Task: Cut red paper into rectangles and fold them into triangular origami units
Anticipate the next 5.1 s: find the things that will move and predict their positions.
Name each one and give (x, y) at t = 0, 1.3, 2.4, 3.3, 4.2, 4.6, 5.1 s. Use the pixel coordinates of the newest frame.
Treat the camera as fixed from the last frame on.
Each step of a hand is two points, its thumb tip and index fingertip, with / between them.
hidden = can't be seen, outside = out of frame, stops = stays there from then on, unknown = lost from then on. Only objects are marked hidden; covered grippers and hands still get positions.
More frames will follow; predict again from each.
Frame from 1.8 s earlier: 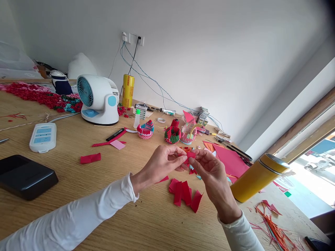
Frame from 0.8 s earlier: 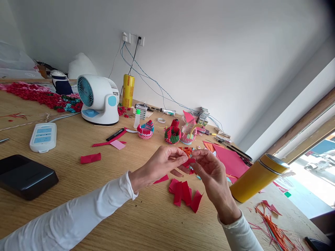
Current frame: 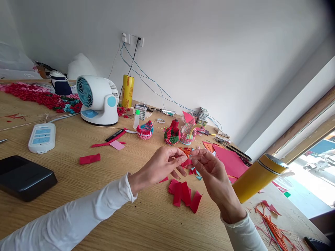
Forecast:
small folded red paper piece: (187, 162) (185, 153) (187, 156) (185, 156) (188, 160) stops
left hand: (190, 158)/(189, 164) (190, 157)/(189, 158) (191, 161)/(188, 156) (193, 164)/(185, 156) (191, 162)/(187, 160) (189, 157)/(186, 158) (189, 160)/(189, 160)
right hand: (193, 159)/(192, 155) (190, 158)/(192, 155) (190, 163)/(187, 164) (191, 159)/(193, 155) (193, 158)/(196, 150) (189, 159)/(190, 155) (189, 159)/(189, 158)

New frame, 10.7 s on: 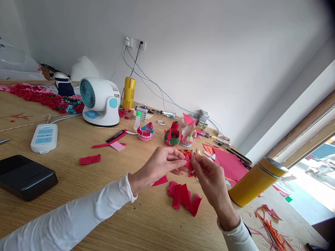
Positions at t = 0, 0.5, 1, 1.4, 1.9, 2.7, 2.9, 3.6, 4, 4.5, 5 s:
small folded red paper piece: (188, 162) (187, 162) (185, 159) (185, 160) (183, 165) (185, 153) (185, 151) (188, 151) stops
left hand: (190, 162)/(185, 160) (188, 159)/(186, 161) (190, 166)/(189, 157) (188, 164)/(189, 160) (185, 167)/(188, 163) (188, 156)/(189, 156) (189, 154)/(191, 154) (191, 154)/(197, 152) (191, 153)/(197, 149) (190, 156)/(197, 154) (190, 158)/(194, 156)
right hand: (190, 160)/(188, 163) (189, 161)/(188, 166) (187, 161)/(185, 165) (188, 162)/(184, 162) (186, 164)/(182, 166) (189, 154)/(187, 155) (192, 154)/(188, 154) (194, 154)/(192, 152) (194, 153)/(189, 153) (193, 154)/(192, 152) (193, 157)/(190, 152)

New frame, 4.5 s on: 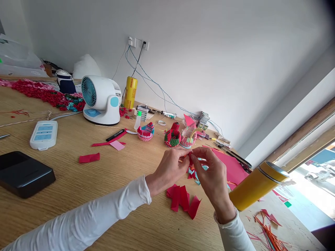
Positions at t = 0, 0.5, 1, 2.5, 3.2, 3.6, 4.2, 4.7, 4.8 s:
small folded red paper piece: (190, 153) (190, 152) (191, 153) (193, 156) (193, 159) (195, 157) (196, 160) (196, 157) (194, 156)
left hand: (190, 158)/(198, 156) (190, 159)/(194, 158) (192, 154)/(188, 152) (200, 153)/(193, 152) (198, 153)/(193, 155) (203, 156)/(198, 160) (205, 160)/(200, 163) (204, 162)/(198, 163) (203, 162)/(196, 163)
right hand: (193, 156)/(192, 153) (194, 158)/(190, 153) (196, 157)/(197, 148) (199, 154)/(196, 152) (197, 156)/(192, 153) (199, 155)/(194, 152) (199, 155)/(196, 158) (198, 159)/(196, 156) (197, 159)/(194, 155)

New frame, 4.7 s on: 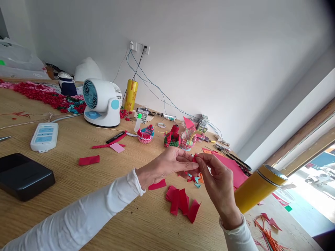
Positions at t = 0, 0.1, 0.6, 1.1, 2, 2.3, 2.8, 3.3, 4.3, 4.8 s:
small folded red paper piece: (195, 160) (194, 159) (193, 161) (193, 160) (175, 207) (176, 218) hidden hidden hidden hidden
red paper rectangle: (157, 185) (157, 185) (157, 185) (157, 185) (157, 185) (157, 185) (157, 185) (158, 185) (187, 162) (190, 158)
left hand: (203, 165)/(197, 166) (202, 165)/(196, 166) (202, 161)/(193, 161) (199, 166)/(195, 163) (177, 208)/(172, 212) (173, 219)/(172, 226) unknown
right hand: (197, 162)/(195, 159) (196, 162)/(193, 158) (197, 161)/(197, 159) (196, 164)/(195, 163) (179, 206)/(178, 211) unknown

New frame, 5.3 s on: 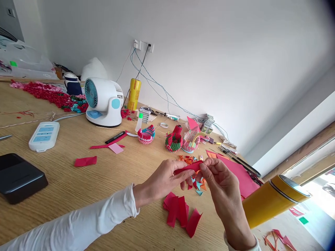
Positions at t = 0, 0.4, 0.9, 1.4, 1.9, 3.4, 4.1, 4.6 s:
red paper rectangle: (191, 167) (192, 167) (200, 163) (186, 162) (193, 173) (189, 173) (190, 171) (193, 171)
left hand: (196, 171)/(196, 181) (197, 172)/(195, 183) (196, 165)/(192, 175) (191, 159)/(190, 169) (198, 177)/(194, 180) (190, 166)/(193, 167) (193, 162)/(195, 171) (200, 175)/(201, 175)
right hand: (202, 165)/(203, 168) (200, 166)/(206, 162) (206, 168)/(209, 164) (192, 176)/(189, 167) (200, 165)/(197, 168) (194, 168)/(193, 170) (198, 171)/(196, 172) (199, 170)/(196, 171)

